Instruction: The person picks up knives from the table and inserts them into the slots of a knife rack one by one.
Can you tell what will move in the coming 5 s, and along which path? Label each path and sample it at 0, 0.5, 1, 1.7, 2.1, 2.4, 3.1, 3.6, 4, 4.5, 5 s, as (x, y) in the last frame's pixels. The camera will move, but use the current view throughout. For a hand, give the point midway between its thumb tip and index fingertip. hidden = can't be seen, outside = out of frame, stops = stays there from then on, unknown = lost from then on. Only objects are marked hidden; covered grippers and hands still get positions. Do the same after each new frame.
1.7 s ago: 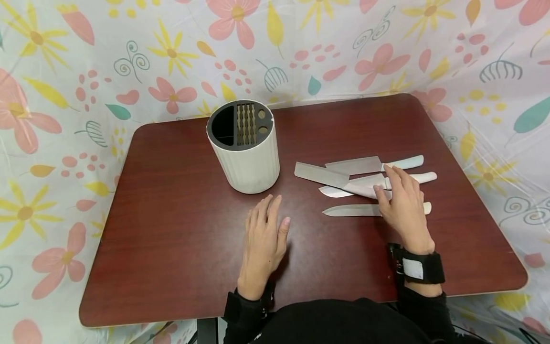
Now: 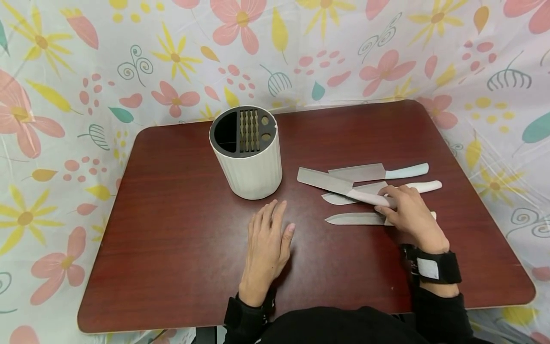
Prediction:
pink-handled knife: (349, 189) (349, 188) (349, 180) (343, 173) (343, 171) (343, 170) (343, 169) (341, 170) (339, 173) (337, 176) (335, 181)
left hand: (298, 213) (299, 213) (303, 213) (305, 210) (308, 209) (309, 207) (318, 204) (323, 204) (325, 202) (329, 203) (336, 204)
right hand: (387, 203) (387, 202) (388, 190) (380, 173) (377, 167) (377, 164) (375, 161) (369, 163) (367, 167) (364, 171) (362, 175)

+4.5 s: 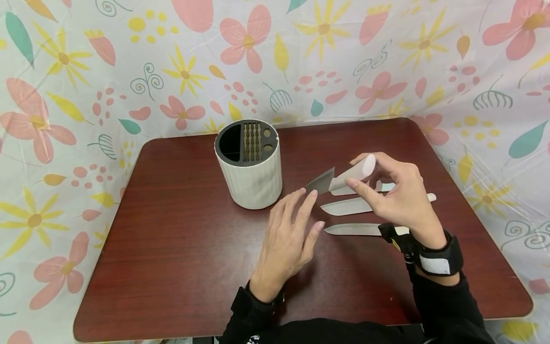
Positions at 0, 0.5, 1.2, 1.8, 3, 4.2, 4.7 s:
pink-handled knife: (334, 182) (333, 185) (328, 192) (331, 198) (330, 204) (322, 207) (320, 200)
left hand: (328, 207) (334, 208) (339, 209) (340, 211) (345, 219) (333, 215) (333, 212)
right hand: (360, 177) (358, 181) (347, 192) (339, 201) (331, 210) (322, 214) (323, 203)

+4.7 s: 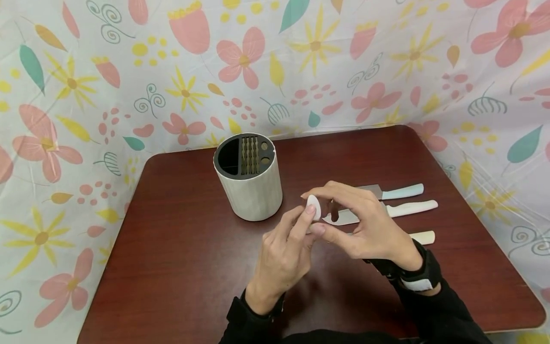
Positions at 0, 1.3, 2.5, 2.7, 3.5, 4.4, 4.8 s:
pink-handled knife: (313, 209) (288, 213) (278, 209) (275, 206) (263, 197) (230, 177) (217, 164)
left hand: (326, 220) (302, 216) (292, 214) (290, 211) (277, 202) (241, 176) (225, 162)
right hand: (316, 212) (284, 154) (272, 150) stops

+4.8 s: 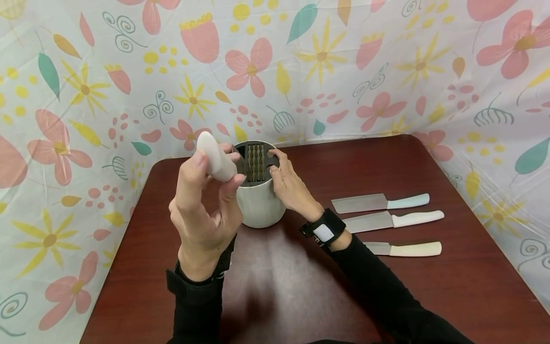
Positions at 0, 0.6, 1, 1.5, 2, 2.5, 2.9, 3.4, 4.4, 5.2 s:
pink-handled knife: (227, 170) (224, 145) (224, 136) (228, 131) (230, 130) (232, 130) (235, 132) (241, 132) (242, 137) (245, 142)
left hand: (234, 168) (227, 136) (226, 123) (228, 117) (232, 115) (236, 116) (239, 116) (245, 116) (249, 122) (252, 125)

